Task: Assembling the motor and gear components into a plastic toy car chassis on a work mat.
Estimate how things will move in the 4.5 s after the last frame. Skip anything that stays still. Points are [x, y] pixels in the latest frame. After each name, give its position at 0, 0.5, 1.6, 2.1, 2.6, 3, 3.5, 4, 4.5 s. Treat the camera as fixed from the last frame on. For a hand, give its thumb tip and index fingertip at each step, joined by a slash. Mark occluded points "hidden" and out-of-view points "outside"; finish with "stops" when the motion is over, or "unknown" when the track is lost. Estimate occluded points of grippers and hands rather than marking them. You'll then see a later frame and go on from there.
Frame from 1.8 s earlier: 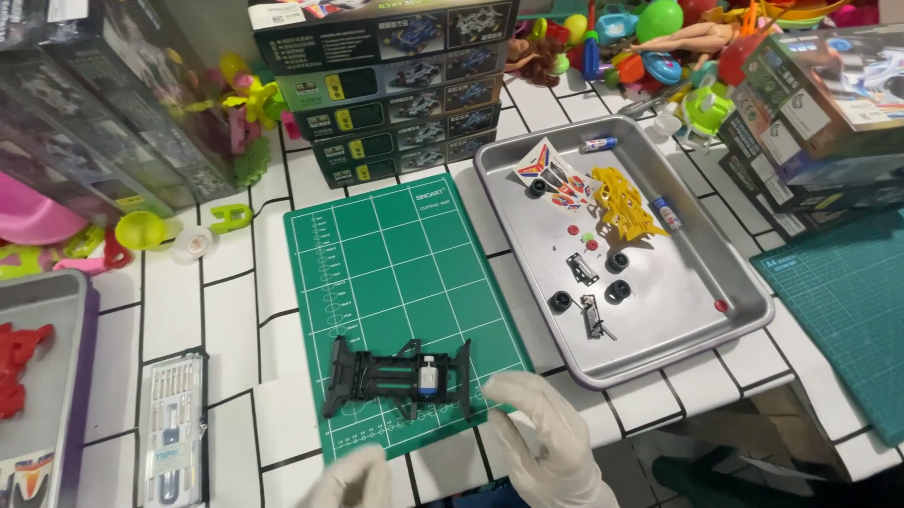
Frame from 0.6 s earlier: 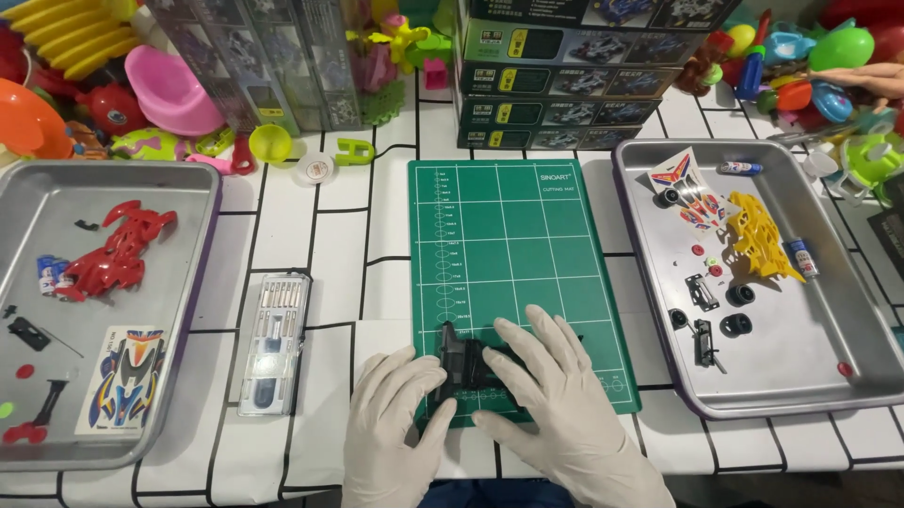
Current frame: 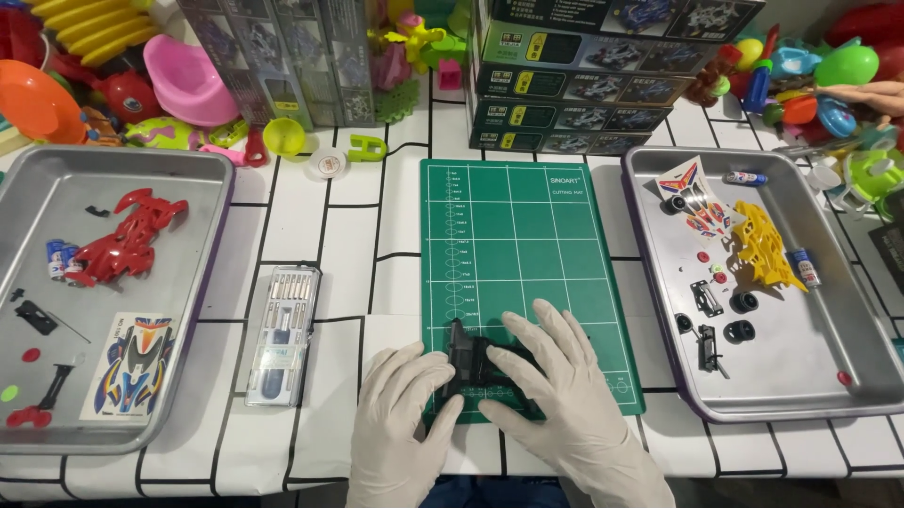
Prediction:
black toy car chassis with motor: [492, 363] [492, 363] [492, 363] [492, 363] [492, 363] [492, 363] [492, 363] [518, 372] [510, 366]
left hand: [457, 394]/[450, 374] [457, 394]/[450, 373] [449, 416]/[443, 401] [451, 411]/[448, 409] [449, 410]/[446, 410] [447, 412]/[443, 413] [449, 405]/[449, 409] [440, 389]/[444, 387] [436, 377]/[440, 370]
right hand: [481, 403]/[490, 354] [480, 401]/[484, 355] [568, 428]/[583, 350] [579, 390]/[592, 340] [476, 405]/[490, 353] [486, 404]/[500, 346] [558, 418]/[586, 317] [565, 454]/[575, 342] [571, 477]/[574, 360]

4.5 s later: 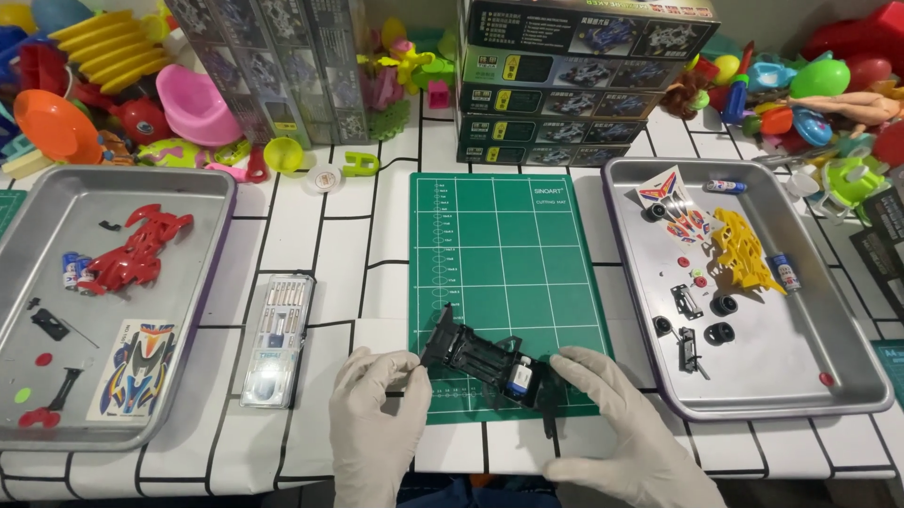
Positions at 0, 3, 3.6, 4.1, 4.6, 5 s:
black toy car chassis with motor: [492, 365] [485, 474] [493, 455] [506, 407] [506, 394] [510, 397]
right hand: [546, 470]/[549, 358] [506, 451]/[495, 445] [568, 433]/[557, 408] [564, 458]/[566, 450] [696, 433]/[692, 396] [702, 317]/[710, 298]

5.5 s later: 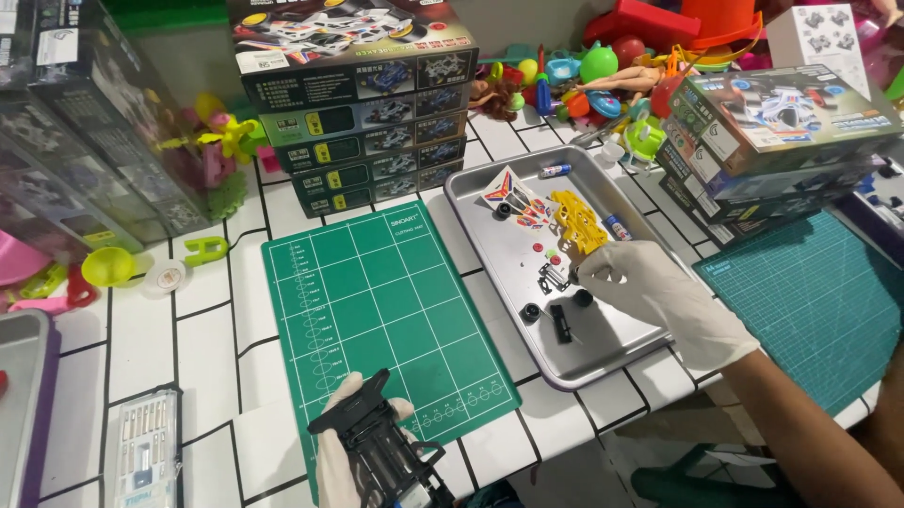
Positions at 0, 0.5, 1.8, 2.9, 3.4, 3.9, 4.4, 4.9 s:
small black plastic gear cover: [561, 323] [561, 323] [569, 308] [568, 309] [566, 300] [576, 300] [566, 312] [573, 306]
right hand: [589, 285]/[588, 286] [575, 317]/[568, 295] [596, 302]/[585, 292] [592, 315]/[591, 319] [582, 310]/[579, 297] [580, 314]/[581, 307] [580, 324]/[579, 307] [587, 313]/[591, 308]

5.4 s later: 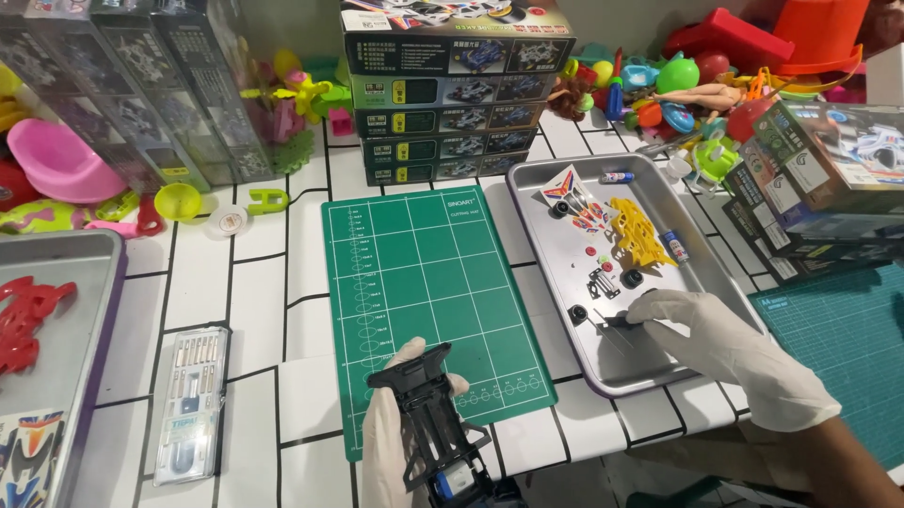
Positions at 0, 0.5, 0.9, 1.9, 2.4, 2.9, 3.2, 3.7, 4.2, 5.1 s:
black toy car chassis with motor: [436, 428] [436, 427] [436, 452] [441, 499] [456, 482] [443, 496] [447, 497] [455, 494] [450, 496] [467, 493]
small black plastic gear cover: [619, 320] [627, 320] [611, 308] [449, 468] [486, 413] [454, 460] [456, 463] [450, 464] stops
left hand: [383, 384]/[422, 345] [386, 383]/[422, 345] [388, 400]/[433, 366] [390, 456]/[444, 408] [403, 439]/[451, 398] [390, 456]/[442, 402] [396, 453]/[442, 399] [407, 457]/[440, 400] [402, 459]/[451, 408] [422, 464]/[421, 489]
right hand: [652, 324]/[629, 318] [633, 330]/[626, 316] [615, 331]/[604, 303] [449, 477]/[423, 451] [503, 420]/[491, 408] [459, 471]/[436, 446] [456, 474]/[435, 458] [461, 466]/[439, 449] [463, 468]/[445, 446] [462, 473]/[448, 454]

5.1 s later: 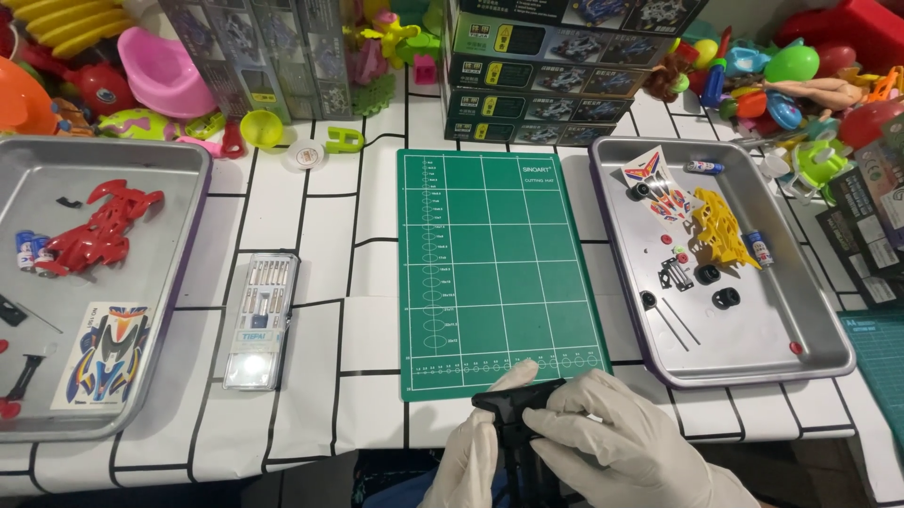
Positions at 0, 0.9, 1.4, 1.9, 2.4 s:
small black plastic gear cover: [525, 425] [535, 425] [530, 430] [533, 447] [534, 428]
left hand: [478, 421]/[475, 444] [508, 421]/[537, 392] [505, 428]/[519, 389] [509, 452]/[516, 381] unknown
right hand: [536, 434]/[529, 413] [572, 408]/[565, 391] [553, 424]/[549, 401] [559, 436]/[559, 408] [556, 422]/[564, 426]

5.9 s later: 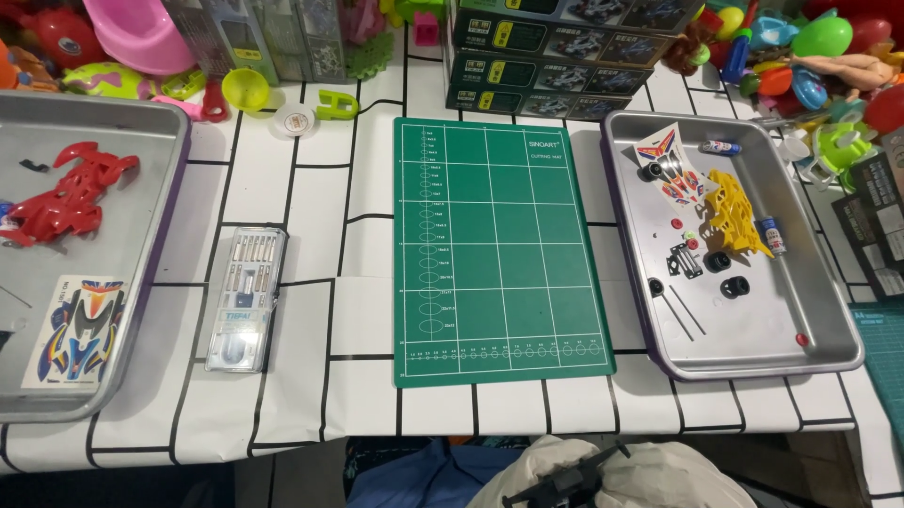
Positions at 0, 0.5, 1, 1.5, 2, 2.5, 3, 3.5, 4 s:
black toy car chassis with motor: hidden hidden [562, 476] [543, 468] [543, 473] [534, 470] [525, 462] [503, 462] [520, 476]
small black plastic gear cover: hidden hidden [560, 478] [540, 454] [539, 462] [530, 447] [523, 432] [514, 427] [528, 453]

